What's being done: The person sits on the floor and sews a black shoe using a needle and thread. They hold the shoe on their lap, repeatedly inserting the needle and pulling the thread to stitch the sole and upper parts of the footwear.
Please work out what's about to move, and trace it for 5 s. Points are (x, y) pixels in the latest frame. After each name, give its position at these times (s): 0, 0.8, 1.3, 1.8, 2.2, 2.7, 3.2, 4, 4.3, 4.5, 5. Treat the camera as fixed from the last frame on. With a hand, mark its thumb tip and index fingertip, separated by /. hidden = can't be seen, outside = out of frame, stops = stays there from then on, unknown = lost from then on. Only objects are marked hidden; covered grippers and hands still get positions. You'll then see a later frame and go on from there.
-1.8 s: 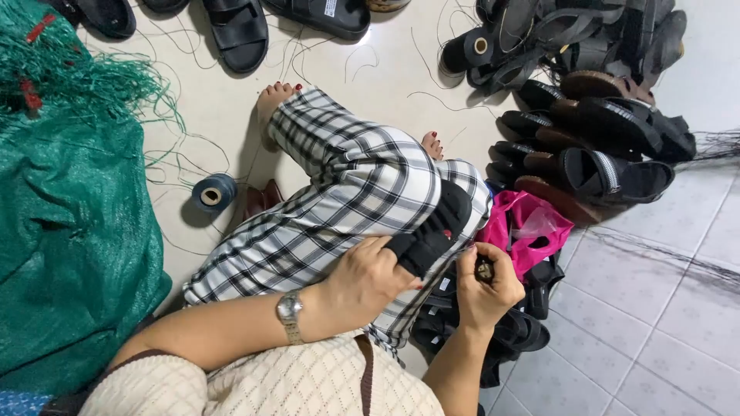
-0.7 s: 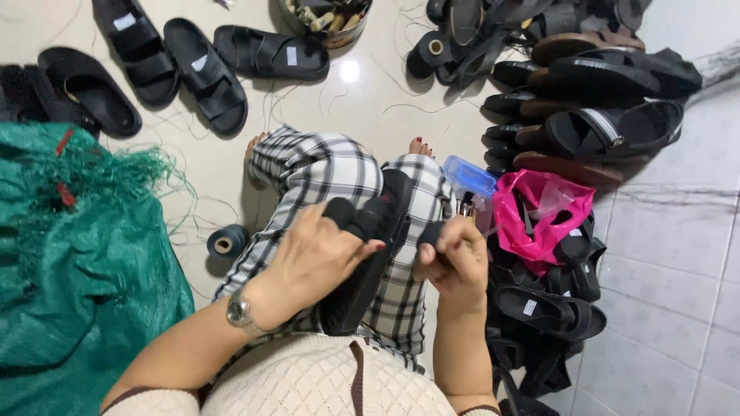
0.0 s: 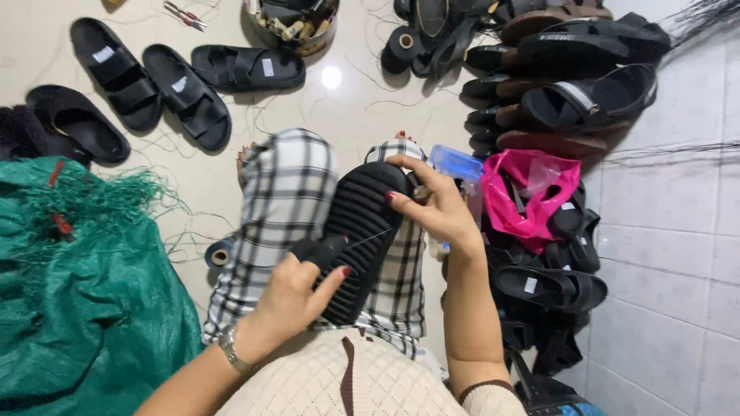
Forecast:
black slide sandal: (358, 237) (351, 239) (349, 242) (347, 245) (345, 242) (348, 235) stops
wooden-handled stitching awl: (421, 196) (470, 231) (402, 248) (397, 254) (383, 243) (371, 238) (433, 276) (380, 265) (544, 242) (406, 246) (407, 231)
left hand: (340, 275)/(335, 260) (156, 201)/(120, 217) (344, 266)/(356, 185) (350, 260)/(358, 201) (349, 262)/(352, 192) (336, 243)/(337, 236) (364, 255)/(348, 215) (332, 237)/(332, 229) (192, 219)/(177, 186) (327, 257)/(289, 263) (339, 260)/(301, 270)
right hand: (394, 201)/(389, 165) (466, 227)/(466, 194) (402, 260)/(374, 234) (406, 272)/(372, 236) (385, 260)/(362, 232) (380, 244)/(377, 236) (429, 285)/(407, 255) (382, 243)/(377, 242) (538, 222)/(544, 205) (380, 243)/(385, 197) (386, 221)/(379, 232)

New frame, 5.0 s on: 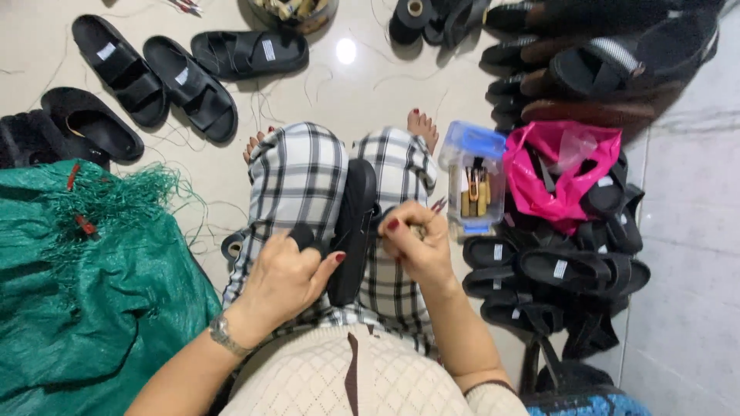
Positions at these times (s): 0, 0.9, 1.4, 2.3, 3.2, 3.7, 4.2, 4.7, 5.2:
wooden-handled stitching awl: (414, 230) (406, 235) (404, 235) (380, 234) (420, 252) (397, 247) (411, 249) (420, 211) (410, 233)
left hand: (344, 262)/(308, 272) (349, 258)/(348, 179) (351, 254)/(350, 184) (333, 245)/(340, 235) (353, 252)/(334, 194) (330, 234)/(327, 221) (324, 264)/(284, 273) (341, 272)/(308, 282) (265, 205)/(234, 143)
right hand: (391, 220)/(385, 232) (404, 246)/(378, 223) (402, 245)/(372, 218) (384, 237)/(384, 228) (406, 268)/(404, 270) (386, 229)/(384, 227) (386, 245)/(387, 231) (399, 193)/(391, 206) (407, 246)/(382, 219)

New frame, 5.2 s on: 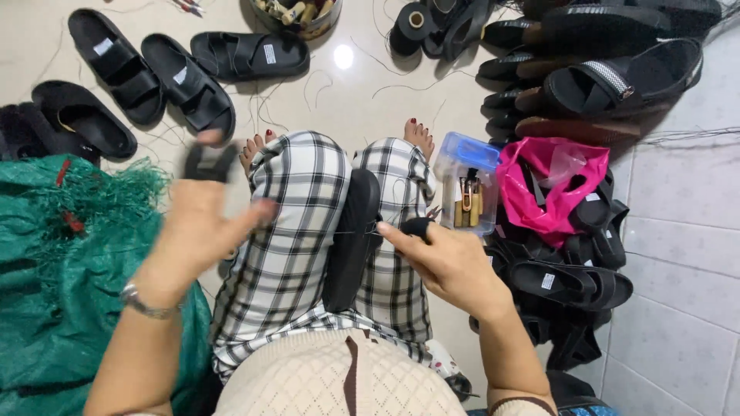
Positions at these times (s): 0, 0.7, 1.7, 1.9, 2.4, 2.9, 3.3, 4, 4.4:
wooden-handled stitching awl: (410, 238) (408, 242) (380, 232) (400, 246) (424, 253) (414, 249) (537, 229) (432, 191) (426, 244)
left hand: (268, 206)/(241, 145) (354, 257)/(359, 194) (356, 255)/(335, 255) (367, 252)/(321, 270) (357, 256)/(339, 195) (333, 243)/(319, 215) (181, 196)/(156, 193) (346, 269)/(313, 280) (192, 189)/(166, 184)
right hand: (407, 251)/(384, 224) (410, 258)/(376, 223) (388, 236)/(380, 226) (413, 252)/(380, 233) (399, 255)/(401, 260) (414, 231)/(387, 207) (530, 216)/(539, 180) (415, 176)/(415, 185) (417, 241)/(398, 212)

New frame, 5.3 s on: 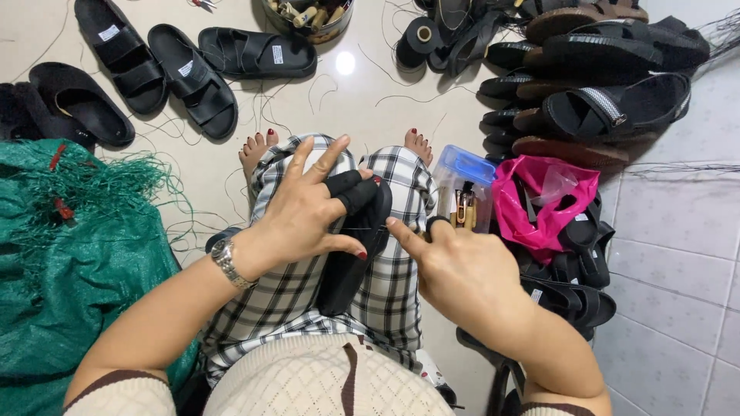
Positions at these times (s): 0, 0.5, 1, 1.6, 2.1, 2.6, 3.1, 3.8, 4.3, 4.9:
wooden-handled stitching awl: (423, 236) (402, 221) (393, 229) (465, 271) (464, 269) (641, 231) (451, 222) (436, 244) (418, 229) (402, 227)
left hand: (359, 253)/(350, 210) (362, 249)/(372, 183) (344, 246)/(352, 248) (357, 253)/(346, 211) (366, 254)/(354, 210) (184, 197)/(155, 158) (369, 272)/(357, 272) (180, 215)/(156, 236) (263, 182)/(213, 180) (354, 242)/(342, 195)
right hand: (432, 255)/(397, 219) (418, 237)/(385, 216) (407, 229)/(410, 233) (446, 282)/(438, 237) (440, 284)/(427, 288) (643, 201)/(671, 171) (437, 225)/(428, 237) (430, 240)/(414, 203) (415, 238)/(388, 214) (405, 241)/(384, 212)

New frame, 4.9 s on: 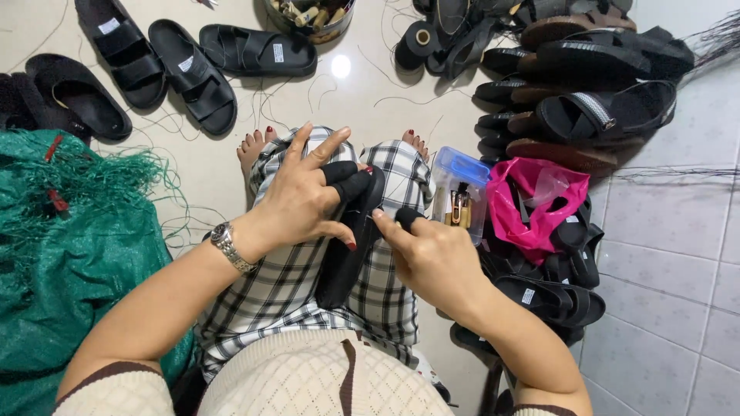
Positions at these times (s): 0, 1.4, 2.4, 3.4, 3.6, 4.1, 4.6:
black slide sandal: (349, 238) (352, 240) (344, 219) stops
wooden-handled stitching awl: (399, 228) (437, 256) (431, 246) (469, 220) (427, 223) (447, 240) (447, 240)
red thread snips: (425, 214) (425, 214) (425, 214) (425, 214) (425, 214) (417, 202) (417, 201)
left hand: (352, 244)/(338, 197) (356, 263)/(343, 213) (339, 247)/(301, 252) (235, 273)/(237, 279) (174, 197)/(154, 165) (287, 168)/(276, 134) (387, 233)/(386, 210)
right hand: (402, 242)/(380, 213) (384, 254)/(388, 256) (381, 235)/(395, 202) (414, 220)/(413, 212) (414, 249)/(414, 228) (389, 217)/(400, 212) (410, 201)/(405, 198)

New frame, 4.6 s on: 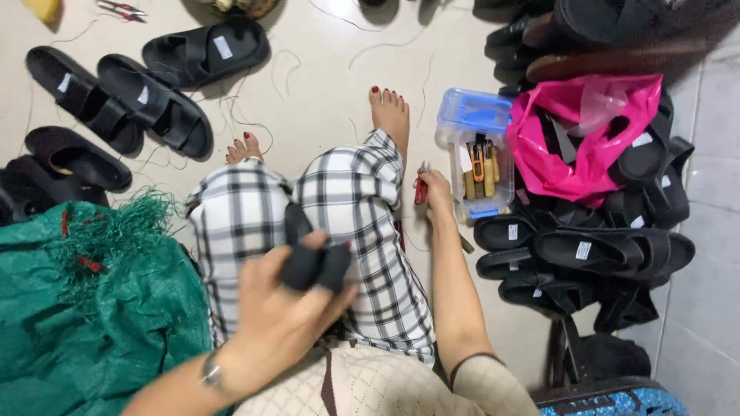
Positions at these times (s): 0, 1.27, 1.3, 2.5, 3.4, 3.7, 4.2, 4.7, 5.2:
black slide sandal: (301, 237) (301, 237) (301, 237) (321, 286) (328, 290) (328, 290) (304, 257) (230, 354) (301, 250)
wooden-handled stitching awl: (465, 243) (465, 243) (465, 243) (465, 243) (465, 243) (465, 243) (465, 243) (439, 219) (440, 231)
red thread snips: (422, 187) (301, 310) (300, 312) (257, 358) hidden hidden (430, 197) (421, 146) (421, 146)
left hand: (349, 284)/(336, 265) (387, 397)/(373, 401) (387, 397)/(373, 400) (293, 287)/(297, 283) (285, 280)/(280, 265) (264, 300)/(246, 279) (335, 314)/(299, 325) (164, 386)/(194, 311) (315, 325)/(280, 320)
right hand: (426, 176)/(419, 173) (340, 281)/(325, 275) (338, 281)/(324, 276) (331, 286)/(323, 276) (328, 256)/(335, 262) (353, 259)/(345, 249) (422, 197)/(435, 177) (444, 215)/(446, 208) (448, 233)/(451, 223)

